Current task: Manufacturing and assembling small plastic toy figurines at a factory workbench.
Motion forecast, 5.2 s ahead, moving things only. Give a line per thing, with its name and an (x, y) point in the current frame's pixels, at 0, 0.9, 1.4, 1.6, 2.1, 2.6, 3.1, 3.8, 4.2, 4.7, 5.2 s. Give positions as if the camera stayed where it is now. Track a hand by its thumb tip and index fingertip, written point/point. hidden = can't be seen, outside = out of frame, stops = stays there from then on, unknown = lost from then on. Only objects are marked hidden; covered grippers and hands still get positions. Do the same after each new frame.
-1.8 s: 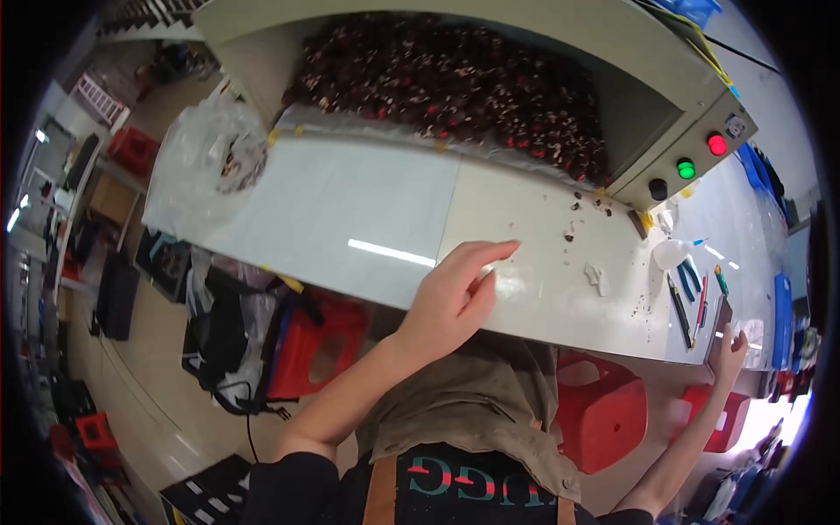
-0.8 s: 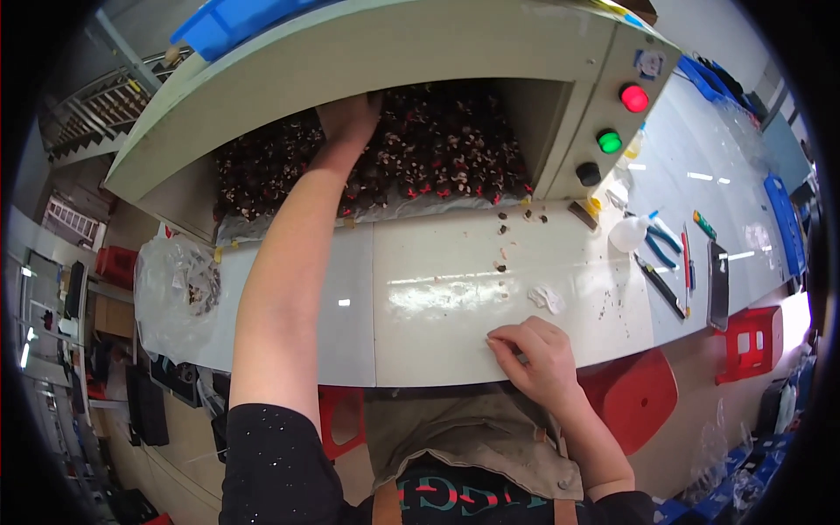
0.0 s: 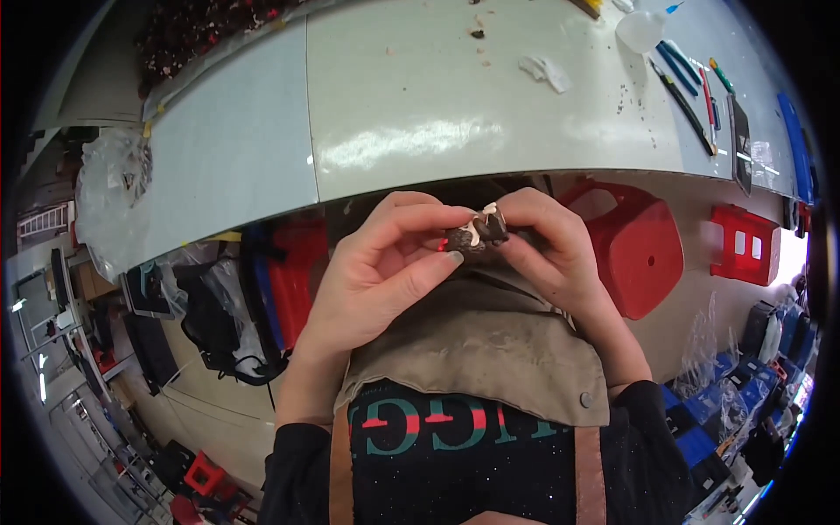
small brown toy figurine with red bow: (476, 232) (481, 267) (481, 267) (481, 268) (483, 268) (487, 270) (493, 269) (479, 277) (441, 271) (444, 269) (448, 258)
left hand: (446, 264)/(462, 214) (459, 267)/(471, 222) (459, 266)/(472, 220) (457, 266)/(472, 223) (464, 272)/(479, 236) unknown
right hand: (490, 259)/(484, 212) (488, 296)/(506, 263) (484, 297)/(502, 267) (483, 299)/(498, 269) (492, 290)/(502, 264) (495, 296)/(503, 271) (502, 297)/(511, 265) (486, 302)/(498, 275) (564, 198)/(587, 170) (622, 34)/(669, 28) (588, 16)/(613, 11)

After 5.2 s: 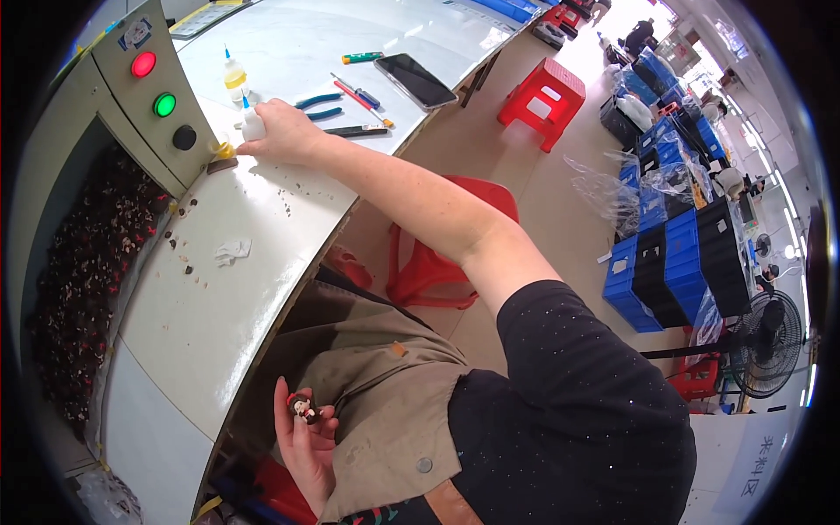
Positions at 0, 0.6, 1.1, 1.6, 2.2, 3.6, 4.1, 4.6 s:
small brown toy figurine with red bow: (304, 409) (311, 402) (326, 405) (323, 416) (330, 415) (312, 431) (306, 418) (355, 418)
white squeeze glue bottle with blue nozzle: (253, 126) (315, 252) (380, 337) (374, 356) (378, 363) (238, 184) (246, 196) (257, 211)
left hand: (295, 415)/(278, 384) (319, 414)/(282, 382) (346, 420)/(304, 384) (350, 431)/(304, 397) (360, 427)/(311, 401) (310, 436)/(303, 392) (297, 427)/(290, 388) (348, 433)/(316, 383)
right hand: (239, 156)/(254, 125) (335, 272)/(309, 226) (408, 371)/(384, 314) (397, 392)/(376, 337) (401, 391)/(374, 345) (249, 205)/(249, 182) (329, 415)/(285, 389) (365, 417)/(332, 404)

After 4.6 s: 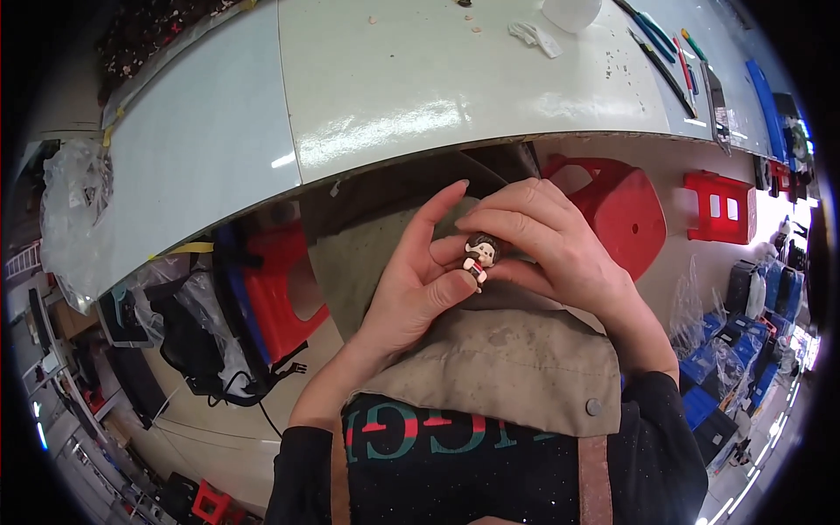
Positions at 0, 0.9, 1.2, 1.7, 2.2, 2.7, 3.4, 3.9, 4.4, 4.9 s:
small brown toy figurine with red bow: (479, 259) (503, 253) (511, 250) (497, 252) (412, 242) (412, 227) (444, 240) (448, 253) (457, 259) (438, 266)
left hand: (472, 269)/(455, 187) (505, 268)/(487, 184) (510, 266)/(492, 182) (494, 266)/(479, 184) (405, 257)/(406, 176) (373, 212)/(409, 186) (391, 219)/(430, 190) (397, 230)/(436, 204) (407, 233)/(444, 212) (392, 246)/(428, 218)
right hand: (487, 268)/(477, 221) (514, 266)/(506, 220) (517, 264)/(513, 219) (506, 266)/(499, 220) (436, 260)/(454, 231) (449, 249)/(470, 230) (487, 274)/(498, 257) (493, 284)/(508, 270) (501, 290)/(510, 274) (480, 291)/(490, 270)

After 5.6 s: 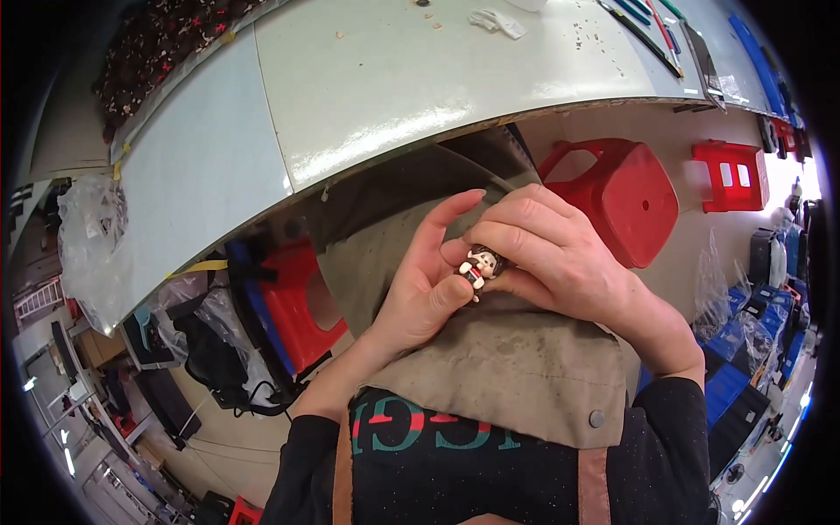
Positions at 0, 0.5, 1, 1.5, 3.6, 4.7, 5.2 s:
small brown toy figurine with red bow: (480, 268) (480, 259) (456, 258) (436, 257) (439, 217) (440, 224) (444, 222)
left hand: (460, 278)/(466, 191) (466, 272)/(465, 189) (448, 277)/(443, 185) (421, 271)/(429, 190) (432, 239)/(437, 179) (455, 252)/(436, 185) (452, 253)/(433, 181)
right hand: (486, 282)/(480, 238) (494, 288)/(474, 228) (471, 284)/(448, 235) (452, 283)/(431, 233) (483, 244)/(482, 215) (469, 252)/(462, 228) (465, 247)/(468, 221)

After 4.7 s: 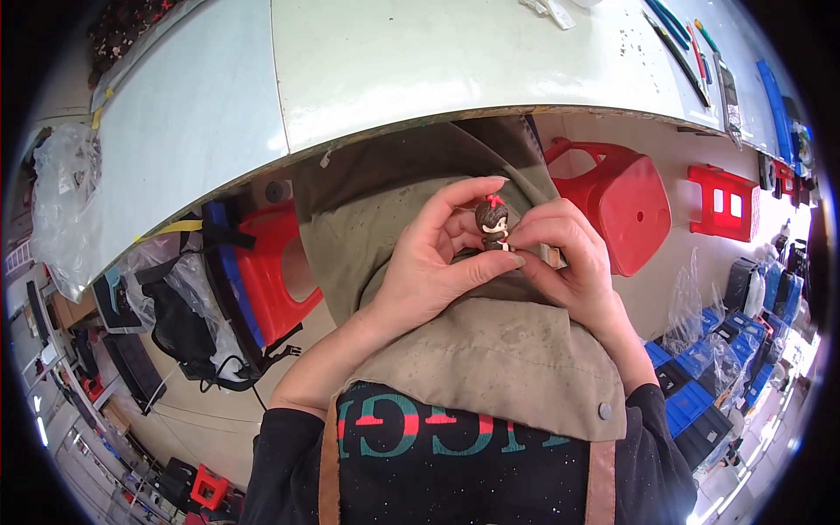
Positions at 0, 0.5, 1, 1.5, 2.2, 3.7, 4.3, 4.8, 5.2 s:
small brown toy figurine with red bow: (493, 224) (497, 223) (498, 228) (507, 221) (484, 226) (480, 243) (478, 246) (484, 246) (494, 233)
white squeeze glue bottle with blue nozzle: (587, 3) (587, 3) (587, 3) (587, 3) (587, 3) (610, 275) (584, 274) (586, 273) (595, 259)
left hand: (509, 261)/(495, 179) (503, 260)/(493, 174) (511, 267)/(498, 186) (513, 256)/(505, 195) (443, 222)/(513, 183) (490, 276)/(492, 205) (494, 288)/(481, 206) (499, 286)/(480, 207) (509, 273)/(488, 197)
right hand: (514, 259)/(521, 236) (514, 254)/(522, 227) (513, 263)/(520, 229) (527, 250)/(528, 227) (697, 62)/(701, 49) (576, 315)/(608, 254) (559, 306)/(592, 259) (558, 314)/(593, 256) (569, 296)/(602, 242)

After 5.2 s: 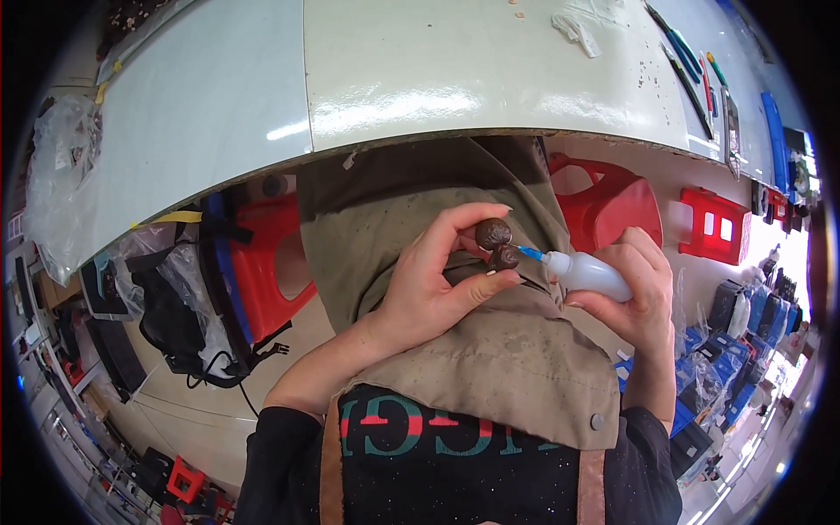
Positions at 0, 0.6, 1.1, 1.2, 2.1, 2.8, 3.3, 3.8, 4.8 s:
small brown toy figurine with red bow: (497, 244) (500, 250) (512, 266) (519, 278) (463, 172) (432, 79) (412, 72) (415, 72) (421, 99)
white squeeze glue bottle with blue nozzle: (591, 276) (644, 52) (630, 45) stops
left hand: (509, 284)/(495, 210) (499, 260)/(517, 213) (506, 276)/(529, 227) (512, 287)/(532, 240) (459, 152)/(491, 128) (392, 41)/(456, 54) (375, 52)/(448, 55) (393, 46)/(469, 61) (380, 68)/(457, 78)
right hand: (564, 309)/(598, 259) (636, 58)/(646, 39) (532, 288)/(545, 221) (522, 292)/(525, 238) (475, 185)/(470, 131) (432, 111)/(445, 41) (406, 106)/(445, 77) (390, 108)/(417, 80) (412, 146)/(433, 110)

